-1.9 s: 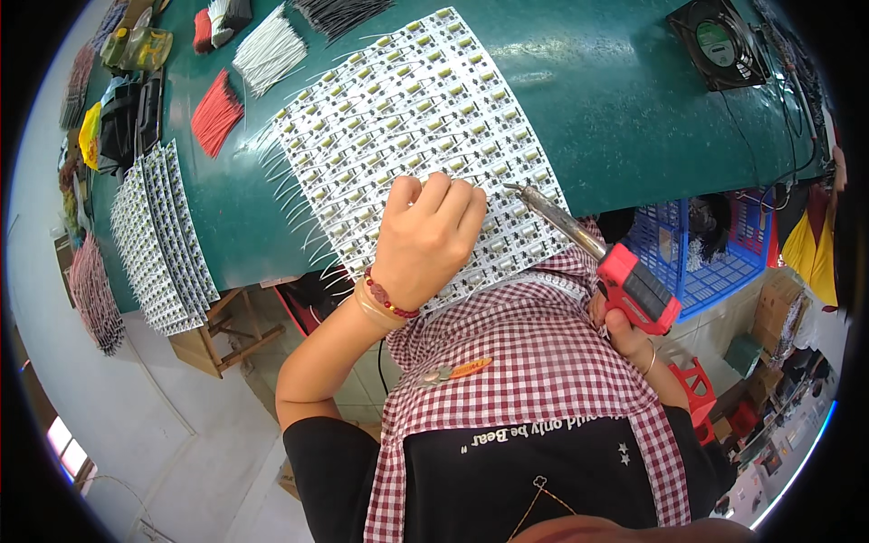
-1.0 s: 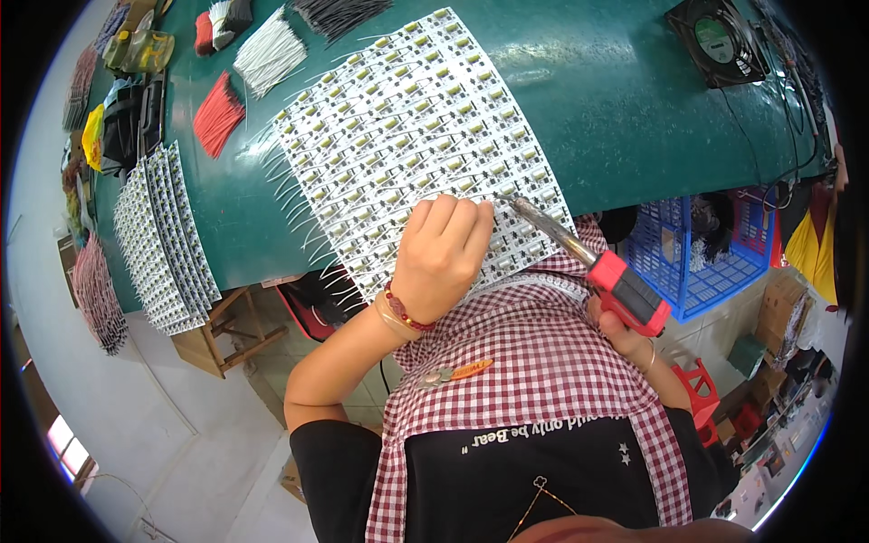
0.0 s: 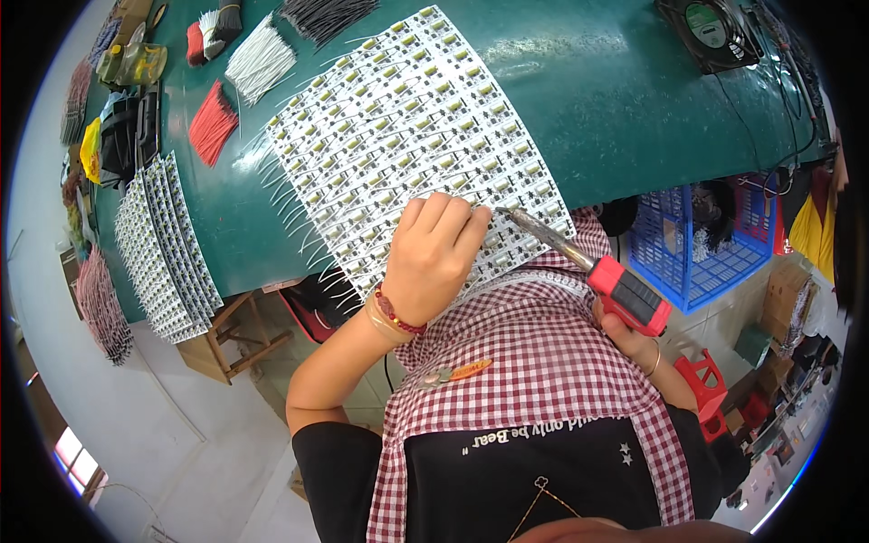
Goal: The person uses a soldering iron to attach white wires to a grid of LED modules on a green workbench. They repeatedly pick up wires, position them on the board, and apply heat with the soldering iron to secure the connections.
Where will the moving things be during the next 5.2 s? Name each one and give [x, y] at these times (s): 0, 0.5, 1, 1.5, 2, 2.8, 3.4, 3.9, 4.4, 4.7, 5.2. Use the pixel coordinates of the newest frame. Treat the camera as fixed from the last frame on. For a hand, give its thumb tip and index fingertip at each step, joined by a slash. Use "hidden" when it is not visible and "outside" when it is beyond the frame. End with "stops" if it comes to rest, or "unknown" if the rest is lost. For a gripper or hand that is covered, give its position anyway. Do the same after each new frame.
left hand: [464, 232]/[485, 210] [466, 231]/[483, 210] [470, 228]/[483, 209] [468, 236]/[481, 215] [476, 239]/[489, 220] [476, 244]/[483, 220] [474, 244]/[487, 219] [473, 240]/[487, 224] [476, 241]/[491, 228] [477, 240]/[491, 225] [478, 237]/[492, 221]

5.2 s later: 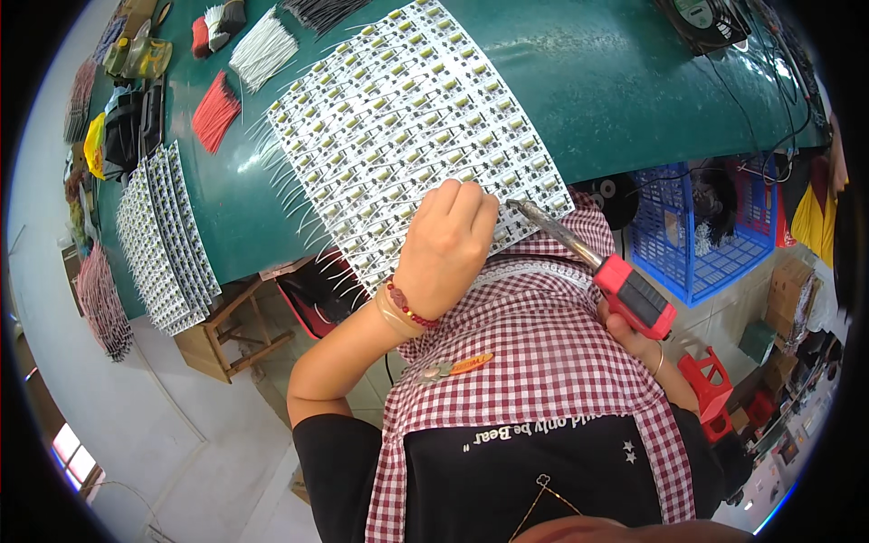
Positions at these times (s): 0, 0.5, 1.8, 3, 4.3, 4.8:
red soldering gun: [612, 276] [617, 269] [612, 276] [630, 264] [717, 154] [724, 150]
right hand: [595, 324]/[599, 316] [600, 316]/[603, 314] [597, 321]/[600, 310] [613, 310]/[609, 315] [717, 189]/[688, 163] [721, 189]/[690, 157]

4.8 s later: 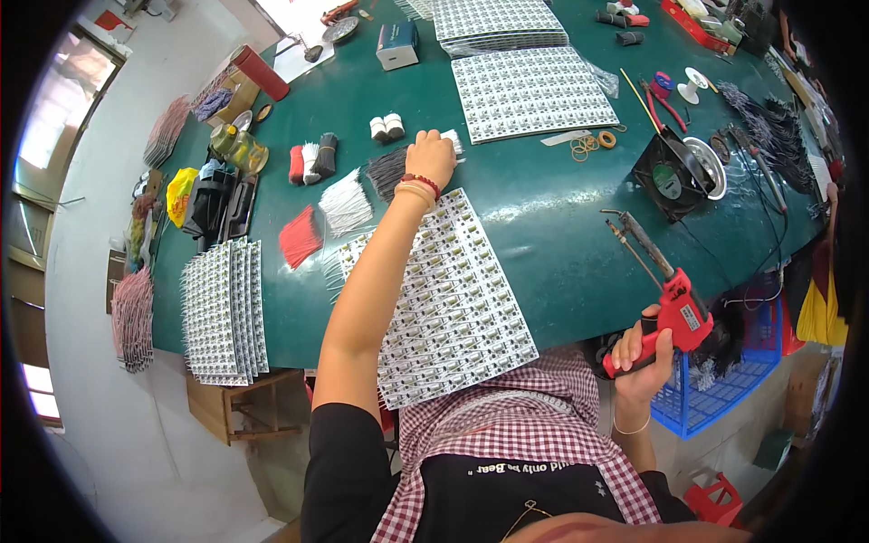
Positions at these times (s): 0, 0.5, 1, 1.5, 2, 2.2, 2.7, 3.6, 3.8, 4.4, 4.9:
red soldering gun: [678, 296] [671, 297] [667, 292] [559, 292] [545, 309] [537, 314] [541, 319] [600, 357] [600, 374] [586, 403] [588, 404]
small bunch of short white wires: hidden [458, 150] [487, 226] [527, 350] [520, 360] [516, 361] [516, 365] hidden hidden hidden hidden
left hand: [450, 160]/[446, 156] [451, 160]/[452, 150] [482, 193]/[489, 192] [520, 358]/[525, 351] [509, 369]/[511, 358] [507, 371]/[508, 360] [506, 370]/[507, 363] [473, 383]/[481, 371] [475, 378]/[487, 362] stops
right hand: [673, 329]/[649, 309] [666, 329]/[643, 311] [656, 329]/[638, 301] [529, 355]/[538, 341] [524, 366]/[532, 350] [520, 368]/[529, 352] [521, 372]/[527, 358] [590, 402]/[585, 366] [593, 414]/[589, 392] [572, 439]/[578, 426] [572, 440]/[578, 428]

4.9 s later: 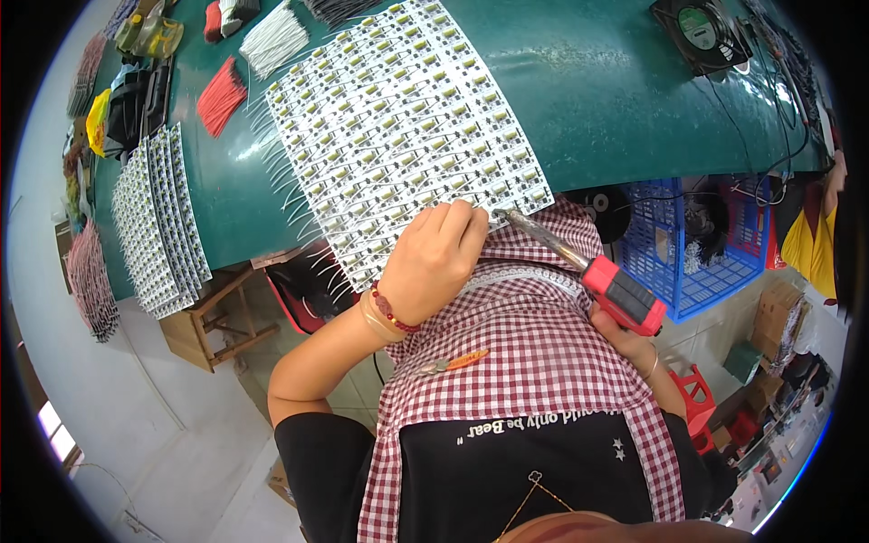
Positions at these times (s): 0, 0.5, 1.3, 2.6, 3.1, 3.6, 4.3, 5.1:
red soldering gun: [602, 277] [611, 277] [742, 221] [612, 265] [630, 267] [626, 268] [620, 278] [615, 280]
right hand: [584, 321]/[590, 306] [587, 324]/[591, 312] [725, 266]/[712, 220] [595, 314]/[596, 304] [610, 312]/[609, 315] [605, 313]/[604, 313] [600, 320]/[602, 311] [600, 317]/[599, 301]

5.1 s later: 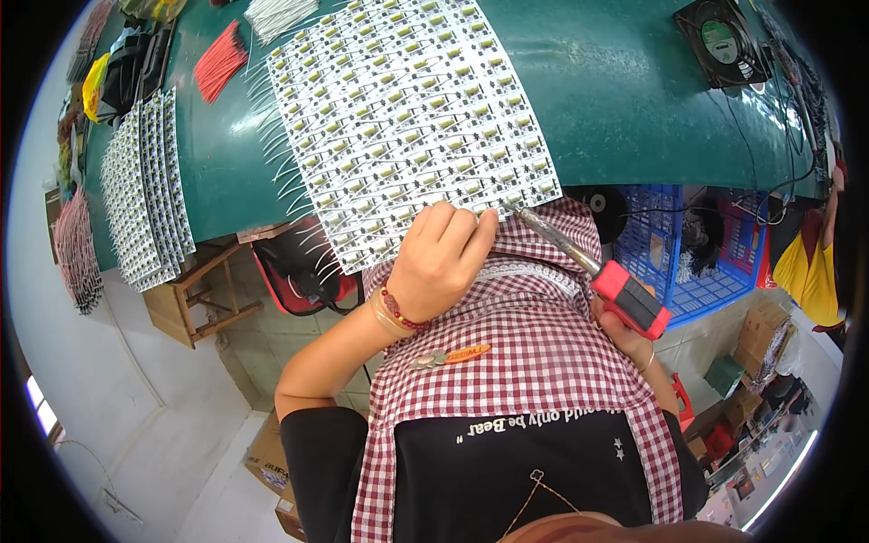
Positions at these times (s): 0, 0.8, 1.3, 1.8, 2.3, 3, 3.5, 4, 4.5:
red soldering gun: [611, 282] [643, 273] [634, 271] [627, 281] [633, 280] [617, 280] [622, 285] [623, 286] [615, 287]
left hand: [469, 235]/[491, 211] [460, 241]/[479, 219] [502, 225]/[521, 202] [495, 223]/[517, 202] [488, 231]/[509, 214] [486, 207]/[510, 193] stops
right hand: [593, 318]/[593, 302] [624, 313]/[610, 291] [618, 310]/[610, 293] [602, 313]/[605, 301] [604, 315]/[605, 301] [599, 311]/[603, 299] [602, 317]/[604, 304] stops

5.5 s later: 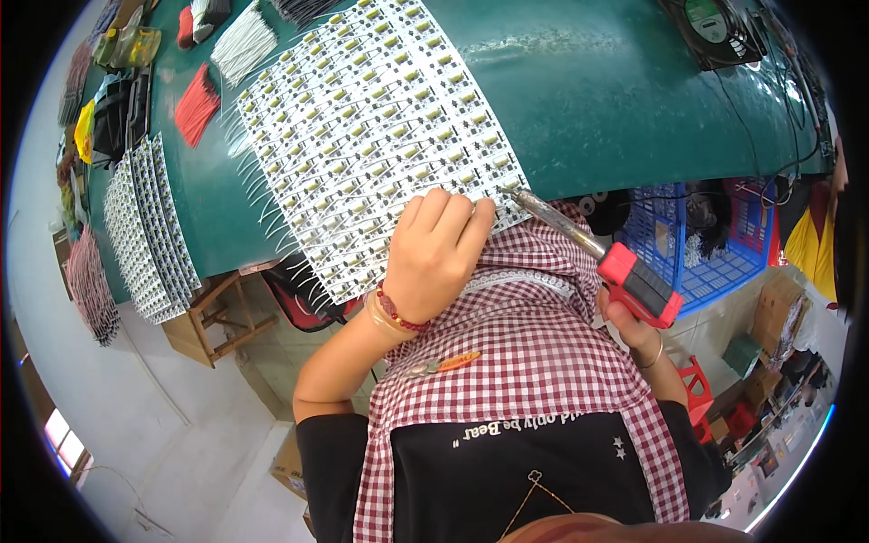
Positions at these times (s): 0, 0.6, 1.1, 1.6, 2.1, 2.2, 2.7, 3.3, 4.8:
red soldering gun: [618, 266] [623, 274] [628, 270] [626, 265] [628, 208] [614, 212] [592, 209] [612, 200] [634, 239]
small bunch of short white wires: hidden hidden hidden hidden [563, 265] [560, 264] [549, 261] [546, 250] hidden
left hand: [470, 227]/[484, 203] [470, 222]/[489, 203] [454, 219]/[476, 201] [457, 205]/[474, 187] [546, 267]/[548, 261] [547, 267]/[548, 261] [533, 267]/[533, 260] [527, 254]/[533, 243] [466, 208]/[492, 185]
right hand: [597, 311]/[598, 300] [601, 313]/[603, 301] [599, 309]/[601, 296] [602, 307]/[601, 303] [559, 283]/[575, 228] [556, 277]/[568, 241] [551, 271]/[560, 236] [555, 265]/[567, 220] [633, 290]/[612, 285]

